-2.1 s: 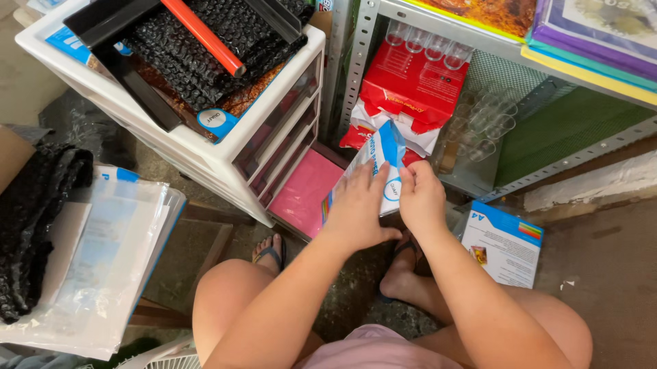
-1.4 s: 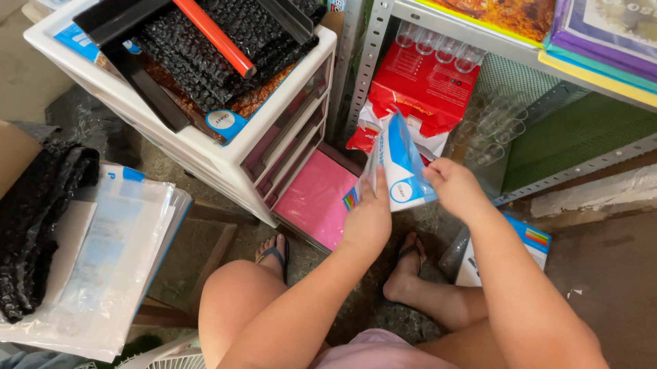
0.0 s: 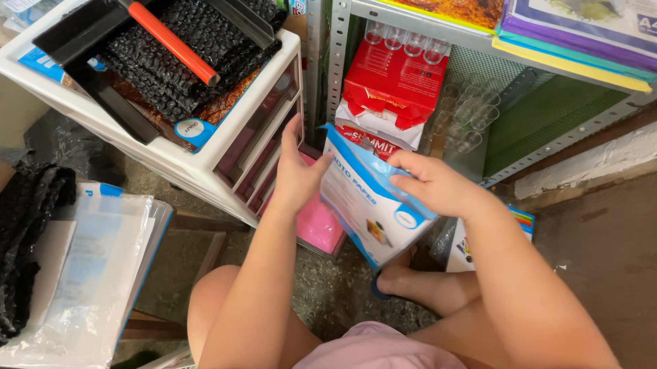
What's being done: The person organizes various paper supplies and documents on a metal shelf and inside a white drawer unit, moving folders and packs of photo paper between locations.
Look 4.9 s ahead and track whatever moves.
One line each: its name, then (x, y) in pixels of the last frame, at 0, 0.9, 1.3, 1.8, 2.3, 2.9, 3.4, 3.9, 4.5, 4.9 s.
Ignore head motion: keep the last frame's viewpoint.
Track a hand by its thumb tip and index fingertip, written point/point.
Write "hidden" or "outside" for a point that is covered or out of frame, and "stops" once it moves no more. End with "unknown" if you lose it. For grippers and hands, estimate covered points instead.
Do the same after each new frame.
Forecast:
white and blue photo paper pack: (368, 200) (375, 194) (376, 200) (531, 233) (476, 219) stops
clear plastic sleeve with printed sheet: (80, 277) (80, 277) (80, 277) (80, 277) (80, 277) (80, 277) (80, 277) (91, 263) (119, 264) (131, 267)
left hand: (331, 160)/(299, 120) (335, 177)/(343, 160) (360, 178)/(374, 167) (343, 175)/(349, 168) (290, 198)/(290, 182) (133, 314)/(102, 301) (95, 345)/(96, 333) (100, 334)/(92, 332) (73, 308)/(6, 299) (87, 306)/(21, 299)
right hand: (398, 183)/(390, 177) (432, 165)/(436, 163) (400, 184)/(399, 175) (604, 248)/(609, 240) (513, 283)/(501, 281) (523, 186)/(512, 191) (297, 231)/(281, 229) (100, 296)/(124, 294) (136, 285)/(145, 277) (149, 287)/(154, 282)

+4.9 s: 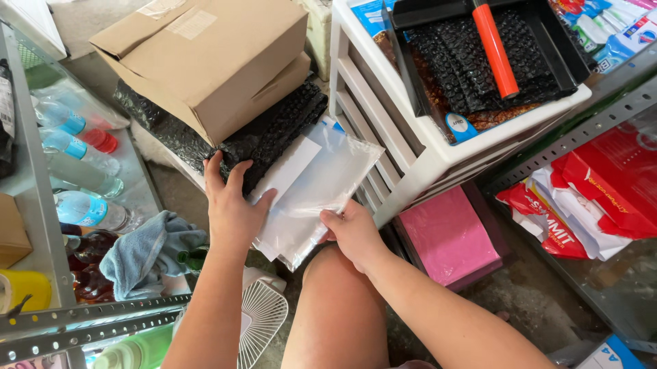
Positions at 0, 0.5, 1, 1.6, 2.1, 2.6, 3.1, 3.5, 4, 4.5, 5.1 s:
clear plastic sleeve with printed sheet: (313, 193) (358, 234) (395, 253) (503, 324) outside outside outside outside outside outside outside
left hand: (275, 201)/(250, 169) (258, 197)/(245, 174) (310, 232)/(299, 210) (415, 276)/(421, 267) (562, 273)/(556, 251) (579, 303)/(571, 259) outside outside outside outside outside
right hand: (323, 217)/(324, 215) (424, 278)/(421, 275) (468, 322)/(461, 303) outside/(598, 362) outside/(655, 366) outside unknown

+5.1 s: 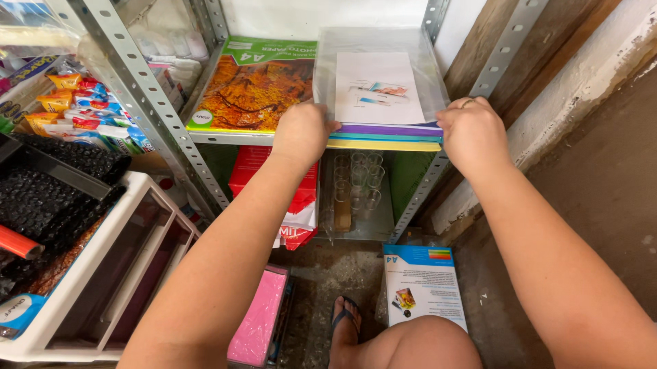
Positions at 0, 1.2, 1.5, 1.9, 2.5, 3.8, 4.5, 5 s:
translucent drawer with pink paper: (259, 316) (259, 316) (232, 311) (231, 310) (229, 308) (231, 306) (184, 303) hidden
left hand: (338, 132)/(327, 122) (255, 317)/(262, 305) (267, 339)/(265, 322) (267, 339)/(258, 321) (251, 332)/(255, 333) (228, 290)/(223, 290) (210, 332)/(197, 335) (208, 319)/(201, 323)
right hand: (442, 122)/(436, 124) (283, 285)/(283, 279) (273, 355)/(271, 336) (275, 356)/(276, 340) (272, 357)/(274, 342) (255, 339)/(262, 324) (187, 314)/(188, 306) (213, 308)/(218, 302)

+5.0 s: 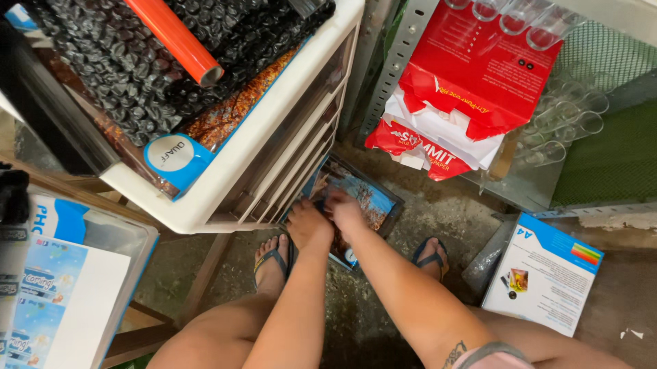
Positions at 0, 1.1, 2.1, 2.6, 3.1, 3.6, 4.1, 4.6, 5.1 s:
blue A4 photo paper pack with autumn picture: (354, 205) (342, 209) (357, 210) (400, 269) (475, 349) hidden hidden hidden outside
left hand: (316, 210)/(306, 210) (350, 244)/(327, 223) (380, 249)/(374, 246) (429, 302)/(426, 302) outside unknown
right hand: (323, 201)/(326, 195) (365, 236)/(371, 222) (393, 210)/(401, 198) (443, 258)/(443, 252) (512, 318)/(504, 304) unknown

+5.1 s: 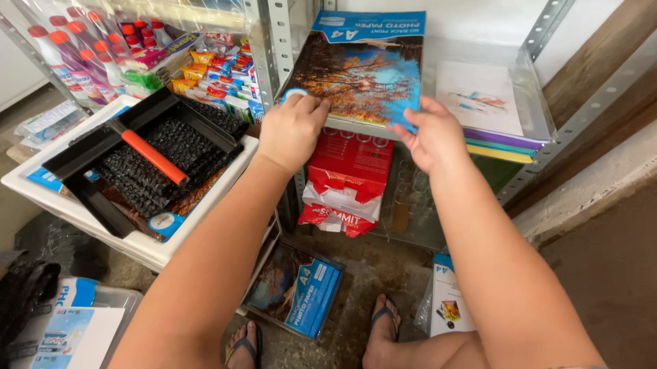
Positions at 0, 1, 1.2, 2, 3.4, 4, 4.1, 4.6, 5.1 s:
blue A4 photo paper pack with autumn picture: (359, 67) (362, 79) (362, 77) (364, 78) hidden hidden hidden hidden (356, 111)
left hand: (323, 113)/(326, 110) (322, 111)/(324, 121) (324, 112)/(326, 123) (315, 116)/(324, 118) (312, 302)/(312, 300) (304, 300)/(300, 282) (303, 298)/(299, 281) (320, 309)/(307, 292) (341, 318)/(341, 319)
right hand: (410, 118)/(420, 105) (383, 118)/(392, 103) (379, 129)/(377, 123) (398, 137)/(389, 135) (320, 290)/(322, 282) (314, 308)/(317, 316) (317, 310)/(320, 317) (313, 289)/(328, 290) (336, 299)/(341, 297)

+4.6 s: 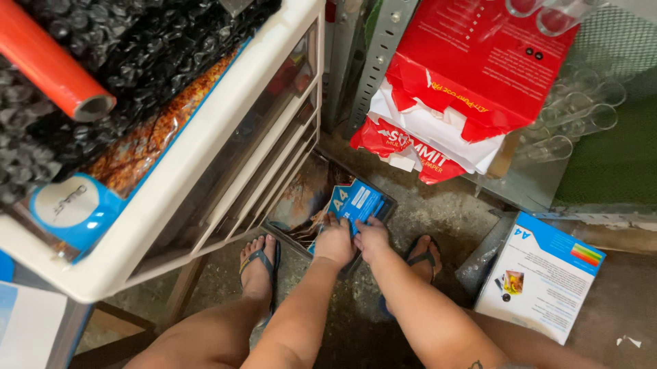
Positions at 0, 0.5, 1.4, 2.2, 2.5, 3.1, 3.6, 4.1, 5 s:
blue A4 photo paper pack with autumn picture: (328, 207) (341, 230) (433, 314) hidden hidden outside outside outside hidden
left hand: (357, 246)/(343, 222) (385, 274)/(384, 273) (426, 366)/(428, 356) unknown
right hand: (351, 218)/(367, 219) (382, 248)/(387, 243) (469, 313)/(460, 305) unknown

